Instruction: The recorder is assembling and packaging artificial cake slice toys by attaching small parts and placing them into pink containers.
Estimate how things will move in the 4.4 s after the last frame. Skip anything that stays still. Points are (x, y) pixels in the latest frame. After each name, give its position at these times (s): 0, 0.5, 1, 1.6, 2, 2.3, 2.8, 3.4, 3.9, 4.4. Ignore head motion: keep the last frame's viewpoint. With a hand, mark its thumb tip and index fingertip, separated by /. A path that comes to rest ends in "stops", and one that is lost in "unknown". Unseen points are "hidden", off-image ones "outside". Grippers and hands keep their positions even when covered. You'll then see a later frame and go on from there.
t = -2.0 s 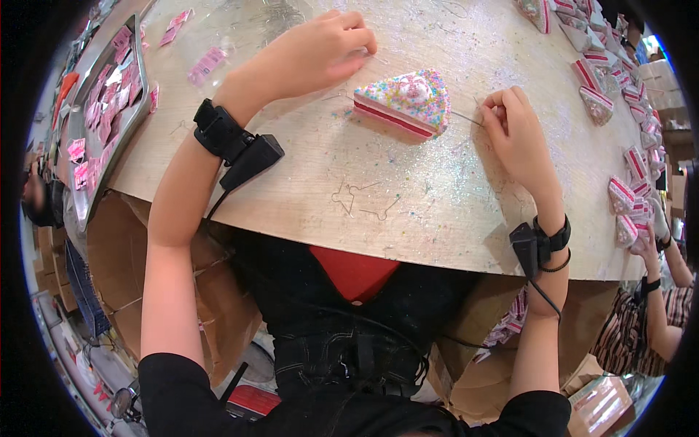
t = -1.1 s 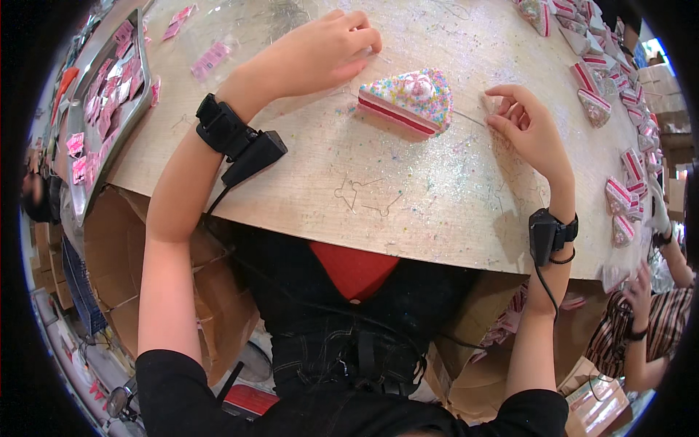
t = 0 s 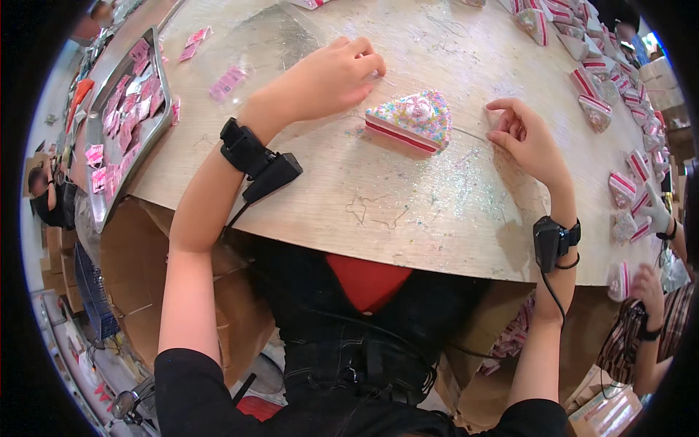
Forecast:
pink paper tag: (227, 83) (232, 80) (237, 78) (247, 73) (190, 85) (194, 79) (201, 70) (208, 62) (425, 109) (427, 124)
left hand: (364, 83)/(377, 71) (325, 30)/(328, 14) (214, 88)/(214, 80) (235, 89)/(222, 79) (231, 38)/(218, 43) (218, 101)/(205, 64) (234, 76)/(208, 69) (227, 49)/(215, 61) (431, 84)/(436, 100) (411, 113)/(417, 111)
right hand: (490, 137)/(487, 117) (486, 137)/(482, 115) (493, 138)/(493, 122) (490, 137)/(490, 120) (491, 138)/(501, 123) (484, 131)/(493, 118) (495, 121)/(494, 107) (492, 120)/(494, 107) (485, 143)/(480, 135) (464, 146)/(466, 133)

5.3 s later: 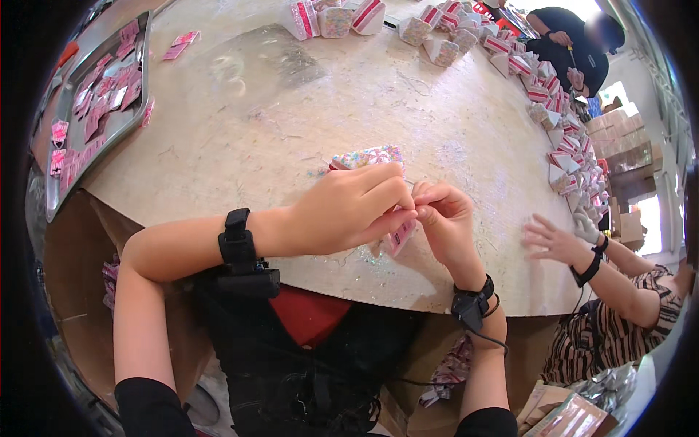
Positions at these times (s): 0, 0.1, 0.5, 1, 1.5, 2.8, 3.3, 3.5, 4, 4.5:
sprinkled cake slice toy: (369, 162) (369, 162) (369, 162) (369, 162) (369, 162) (380, 179) (373, 198) (367, 204) (352, 142) (373, 158)
pink paper tag: (400, 234) (408, 233) (395, 238) (441, 266) (433, 265) (445, 222) (459, 246) (478, 233) (419, 186) (430, 160)
left hand: (403, 220)/(401, 210) (412, 215)/(405, 204) (404, 217)/(394, 205) (404, 235)/(426, 222) (395, 218)/(395, 212) (364, 324)/(342, 331) (317, 277)/(324, 261) (294, 301)/(303, 289) (316, 351)/(322, 341) unknown
right hand: (410, 214)/(413, 205) (423, 213)/(425, 200) (408, 212)/(403, 210) (417, 237)/(413, 243) (410, 233)/(409, 241) (413, 205)/(419, 206) (460, 217)/(465, 221) (495, 211)/(494, 213) (444, 182)/(445, 179) (427, 170)/(429, 161)

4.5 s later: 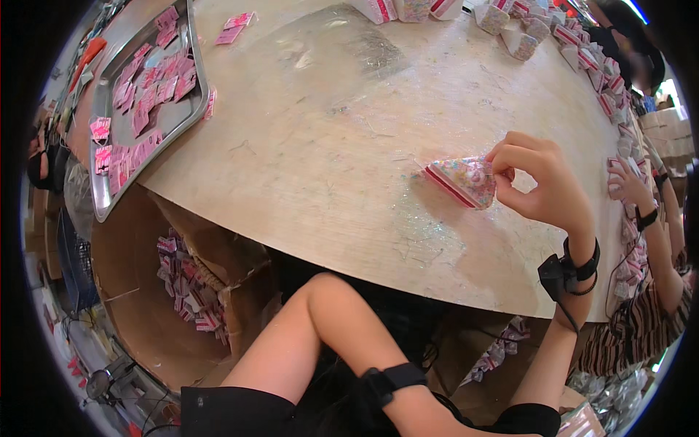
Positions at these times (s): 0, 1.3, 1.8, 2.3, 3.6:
sprinkled cake slice toy: (464, 181) (456, 184) (461, 184) (433, 172) (426, 197)
pink paper tag: (505, 172) (492, 160) (499, 161) (472, 135) (436, 171)
right hand: (501, 180)/(504, 173) (486, 174)/(498, 168) (493, 171)/(503, 171) (463, 155)/(477, 155) (464, 206)/(453, 187)

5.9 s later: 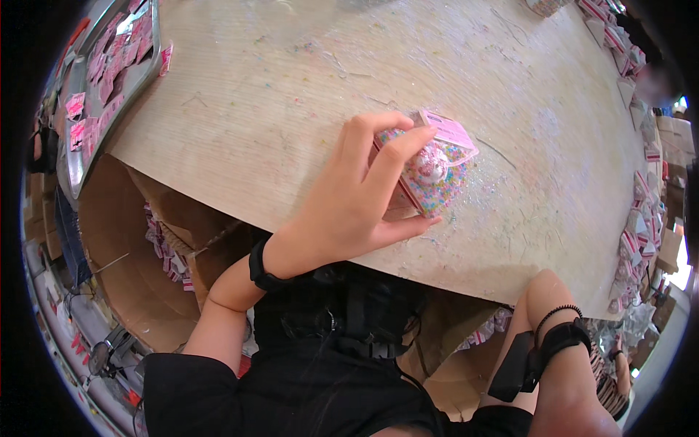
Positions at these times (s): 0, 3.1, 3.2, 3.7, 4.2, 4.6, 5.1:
left hand: (425, 215)/(434, 130) (183, 258)/(165, 250) (183, 260)/(165, 250) (179, 274)/(171, 239) (269, 352)/(298, 311) (384, 154)/(418, 119) outside

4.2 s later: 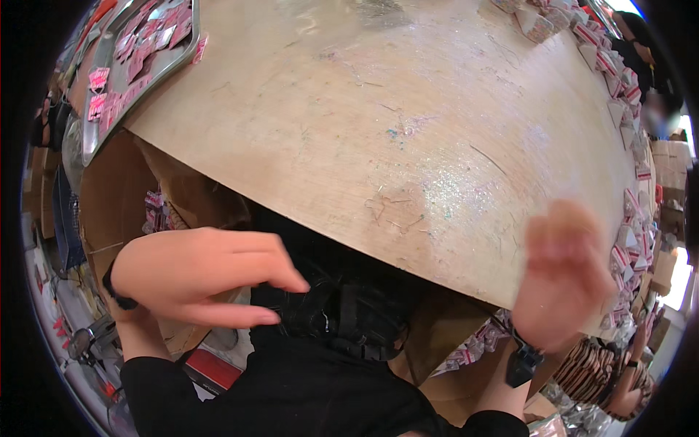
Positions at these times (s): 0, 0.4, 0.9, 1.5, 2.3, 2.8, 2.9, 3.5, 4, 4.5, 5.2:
sprinkled cake slice toy: hidden hidden hidden hidden (431, 87) (421, 115) (420, 118) (419, 117) (421, 118) (422, 115) (416, 90)
left hand: (258, 328)/(291, 288) (376, 141)/(404, 116) outside outside (440, 95)/(426, 53) (406, 144)/(409, 83) (406, 146)/(407, 85) (406, 148)/(407, 84) (410, 146)/(410, 84) (415, 148)/(412, 81) (416, 113)/(402, 52)
right hand: (577, 272)/(574, 252) (496, 207)/(469, 210) (491, 188)/(451, 181) (474, 192)/(458, 193) (484, 158)/(452, 158) (493, 165)/(456, 161) (488, 167)/(460, 165) (484, 163)/(489, 165) (465, 179)/(469, 169) (459, 183)/(467, 178) (530, 161)/(530, 158)

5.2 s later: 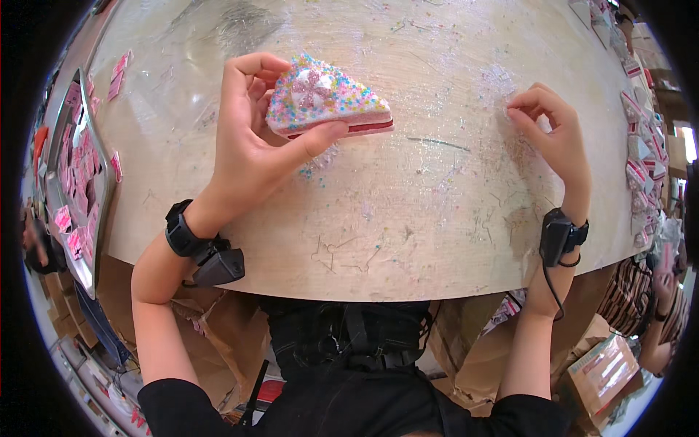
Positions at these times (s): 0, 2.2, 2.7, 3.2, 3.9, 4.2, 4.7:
sprinkled cake slice toy: (324, 102) hidden hidden (344, 102) (325, 88) (335, 91) (360, 97)
small bent wire hook: (335, 248) (335, 248) (335, 248) (335, 248) (368, 234) (383, 238) hidden
right hand: (511, 112)/(510, 108) (418, 199)/(414, 221) (414, 204)/(411, 218) (443, 184)/(436, 221) (399, 250)/(375, 233) (407, 234)/(391, 223) (428, 196)/(415, 207)

